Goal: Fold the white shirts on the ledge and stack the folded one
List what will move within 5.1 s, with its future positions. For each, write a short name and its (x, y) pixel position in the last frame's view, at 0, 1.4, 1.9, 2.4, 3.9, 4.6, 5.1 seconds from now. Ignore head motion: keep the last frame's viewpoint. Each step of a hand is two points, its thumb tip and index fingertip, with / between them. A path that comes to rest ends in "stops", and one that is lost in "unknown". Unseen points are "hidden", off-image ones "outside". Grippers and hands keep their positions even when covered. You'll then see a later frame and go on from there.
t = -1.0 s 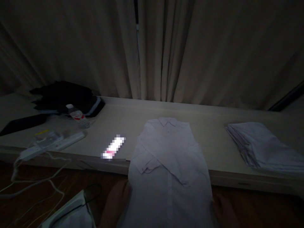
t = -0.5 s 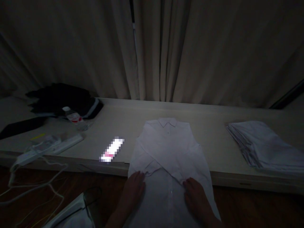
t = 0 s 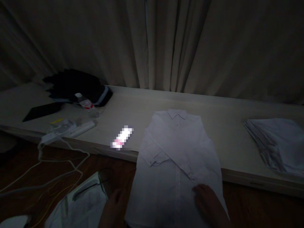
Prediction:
white long-sleeved shirt: (178, 167) (176, 153) (176, 153) (173, 146) (171, 139) stops
left hand: (127, 191)/(127, 191) (145, 128)/(143, 129) (147, 127)/(145, 127) (141, 129)/(143, 127) (144, 130)/(144, 128) (144, 132)/(145, 132) (144, 133)/(146, 128)

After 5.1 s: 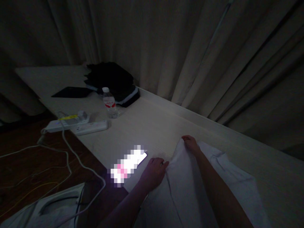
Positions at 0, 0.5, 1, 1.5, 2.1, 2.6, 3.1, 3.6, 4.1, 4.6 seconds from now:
white long-sleeved shirt: (199, 199) (194, 199) (199, 201) (201, 212) outside outside outside outside outside outside
left hand: (163, 170)/(169, 163) (163, 169)/(167, 160) (163, 170)/(167, 164) (162, 169)/(166, 161) (176, 173)/(177, 164) (169, 178)/(168, 166) (167, 161)/(165, 157) (176, 203)/(177, 193) outside (220, 177)/(204, 168)
right hand: (183, 138)/(182, 138) (182, 140)/(181, 139) (179, 143)/(181, 141) (210, 181)/(212, 170) outside outside outside outside outside outside/(279, 217)

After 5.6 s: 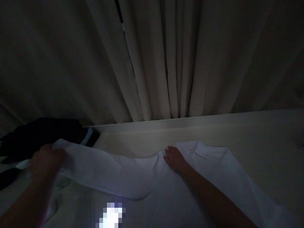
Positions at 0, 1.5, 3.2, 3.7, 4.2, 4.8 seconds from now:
white long-sleeved shirt: (195, 199) (200, 205) (209, 206) (210, 208) (209, 206) (212, 198)
left hand: (66, 146)/(57, 147) (149, 174)/(143, 163) (168, 156)/(168, 155) (171, 156)/(170, 154) (170, 152)/(169, 152) (166, 150)/(163, 153)

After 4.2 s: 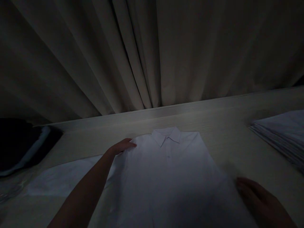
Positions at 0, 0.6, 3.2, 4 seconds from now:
white long-sleeved shirt: (170, 190) (173, 183) (171, 204) (160, 201)
left hand: (136, 146)/(138, 145) (134, 144)/(132, 148) (98, 169)/(96, 169) (88, 132)/(88, 133)
right hand: (234, 175)/(231, 172) (202, 141)/(201, 144) (167, 209)/(164, 202) (106, 219)/(106, 202)

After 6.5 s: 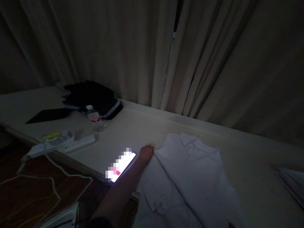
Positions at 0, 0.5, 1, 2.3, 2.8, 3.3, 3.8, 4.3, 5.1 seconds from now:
white long-sleeved shirt: (188, 191) (188, 197) (188, 202) (190, 204) (187, 189) (186, 174) (186, 172) (186, 174) (188, 163)
left hand: (153, 152)/(153, 152) (153, 151)/(153, 151) (153, 153)/(154, 153) (154, 187)/(154, 182) (163, 149)/(161, 150) (169, 133)/(167, 134) (167, 131)/(165, 132) (164, 146)/(158, 150) (153, 151)/(153, 155)

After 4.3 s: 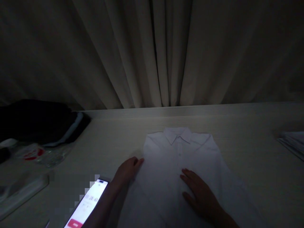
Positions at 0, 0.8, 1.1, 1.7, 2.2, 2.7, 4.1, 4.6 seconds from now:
white long-sleeved shirt: (180, 189) (180, 170) (180, 168) (181, 171) (184, 176) (181, 176) (179, 172) (180, 174)
left hand: (143, 159)/(139, 166) (131, 171)/(134, 174) (130, 172)/(133, 176) (129, 173)/(131, 181) (149, 177)/(146, 160) (146, 177)/(142, 162) (211, 132)/(208, 132) (207, 136)/(206, 133)
right hand: (186, 194)/(182, 176) (147, 135)/(145, 135) (148, 136)/(147, 135) (148, 133)/(149, 134) (149, 133)/(150, 134) (154, 134)/(158, 126) (240, 179)/(237, 181) unknown

